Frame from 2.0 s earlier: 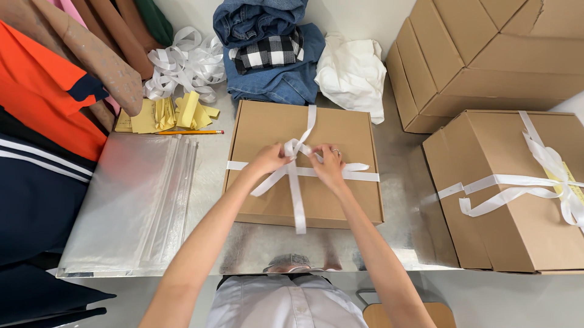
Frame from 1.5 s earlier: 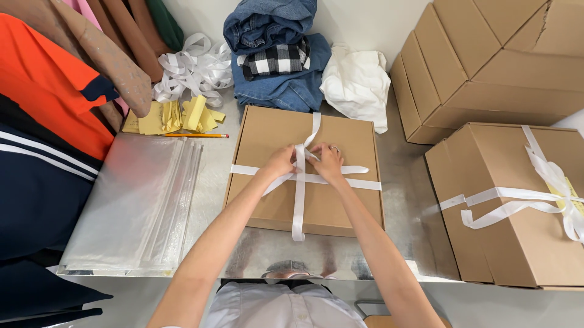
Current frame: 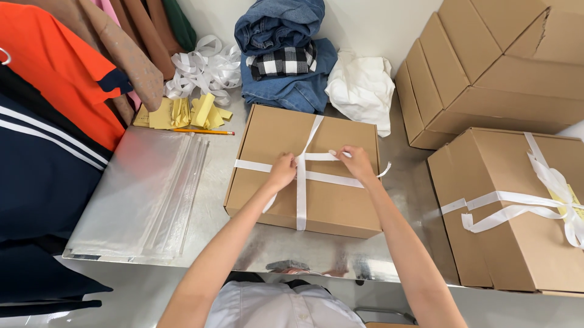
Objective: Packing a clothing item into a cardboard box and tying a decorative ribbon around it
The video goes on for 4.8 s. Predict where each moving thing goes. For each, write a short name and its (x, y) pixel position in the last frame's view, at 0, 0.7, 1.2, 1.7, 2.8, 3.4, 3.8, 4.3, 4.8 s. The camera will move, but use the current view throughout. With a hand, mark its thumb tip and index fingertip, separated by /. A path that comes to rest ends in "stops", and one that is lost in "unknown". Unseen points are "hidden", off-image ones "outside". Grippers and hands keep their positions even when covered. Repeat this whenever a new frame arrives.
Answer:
white satin ribbon: (302, 163) (320, 158) (311, 157) (307, 158) (296, 177) (300, 185) (303, 184) (296, 184) (298, 189)
left hand: (294, 163)/(296, 165) (320, 157)/(320, 161) (306, 154)/(307, 153) (298, 154)/(301, 154) (289, 174)/(289, 176) (286, 194)/(292, 188) (291, 185)/(299, 185) (283, 186)/(286, 191) (286, 189)/(285, 197)
right hand: (333, 154)/(336, 157) (320, 148)/(319, 148) (321, 149)/(322, 149) (305, 156)/(309, 158) (308, 182)/(310, 184) (319, 208)/(322, 205) (305, 194)/(300, 181) (320, 188)/(318, 188) (327, 202)/(330, 204)

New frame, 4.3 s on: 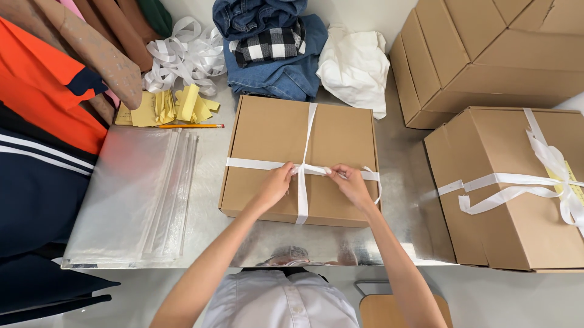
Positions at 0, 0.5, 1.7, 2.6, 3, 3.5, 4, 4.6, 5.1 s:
left hand: (290, 172)/(293, 176) (292, 174)/(292, 181) (291, 161)/(290, 168) (296, 174)/(292, 176) (298, 170)/(286, 183) (293, 179)/(285, 187) (296, 169)/(296, 172) (293, 173)/(295, 173) (303, 156)/(308, 157)
right hand: (327, 171)/(325, 172) (334, 184)/(337, 186) (324, 175)/(321, 175) (320, 177)/(317, 178) (319, 177)/(319, 179) (318, 176)/(320, 179) (318, 176)/(319, 179) (324, 181)/(319, 180) (324, 177)/(322, 177)

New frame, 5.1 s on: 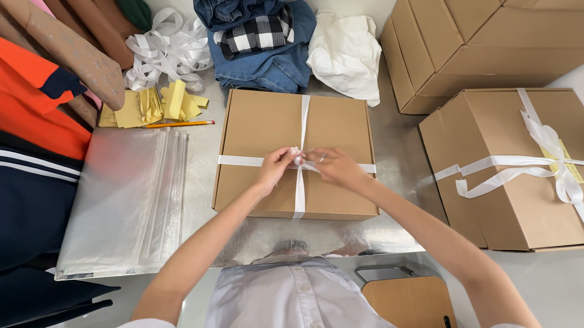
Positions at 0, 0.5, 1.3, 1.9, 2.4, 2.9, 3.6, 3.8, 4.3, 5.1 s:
left hand: (298, 150)/(303, 150) (298, 153)/(303, 152) (301, 158)/(303, 154) (297, 162)/(292, 158) (296, 159)/(288, 151) (297, 161)/(301, 160) (302, 158)/(304, 161) stops
right hand: (321, 170)/(318, 169) (325, 145)/(323, 154) (300, 148)/(300, 145) (293, 159)/(290, 159) (296, 147)/(290, 156) (310, 156)/(307, 163) (311, 154)/(310, 158) (313, 158)/(308, 159) (307, 140)/(302, 147) (302, 150)/(302, 145)

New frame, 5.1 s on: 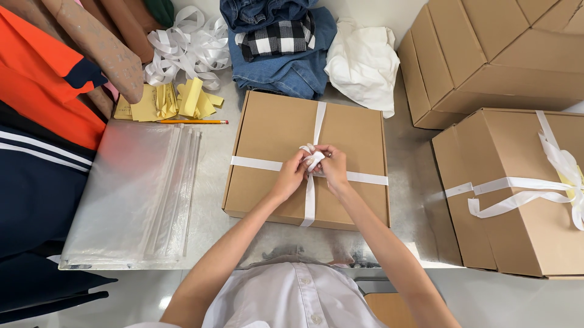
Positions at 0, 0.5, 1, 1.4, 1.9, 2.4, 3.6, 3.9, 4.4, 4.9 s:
left hand: (311, 160)/(313, 162) (307, 159)/(309, 161) (311, 160)/(314, 160) (310, 160)/(315, 161) (309, 159)/(310, 161) (305, 166)/(305, 165) (289, 166)/(285, 155) (300, 163)/(301, 157) (294, 162)/(294, 162) (291, 162)/(284, 154)
right hand: (314, 154)/(313, 149) (308, 154)/(304, 155) (312, 149)/(307, 150) (318, 157)/(318, 164) (321, 157)/(317, 161) (320, 167)/(314, 170) (318, 171)/(314, 170) (313, 176)/(313, 162) (311, 170)/(313, 167) (327, 173)/(332, 166)

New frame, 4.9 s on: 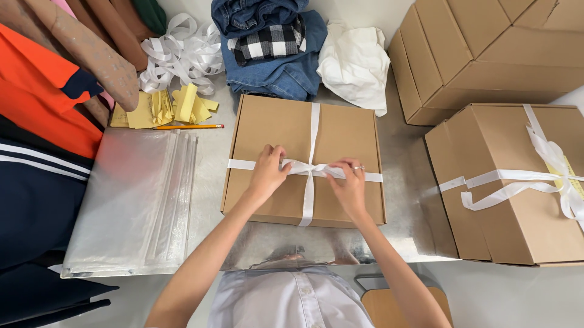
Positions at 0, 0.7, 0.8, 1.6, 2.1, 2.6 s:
left hand: (290, 165)/(283, 158) (288, 174)/(287, 177) (286, 174)/(288, 178) (280, 174)/(277, 172) (291, 172)/(285, 163) (298, 177)/(298, 167)
right hand: (326, 174)/(330, 167) (318, 179)/(323, 177) (319, 181)/(325, 180) (325, 184)/(331, 175) (319, 179)/(322, 171) (331, 189)/(326, 191)

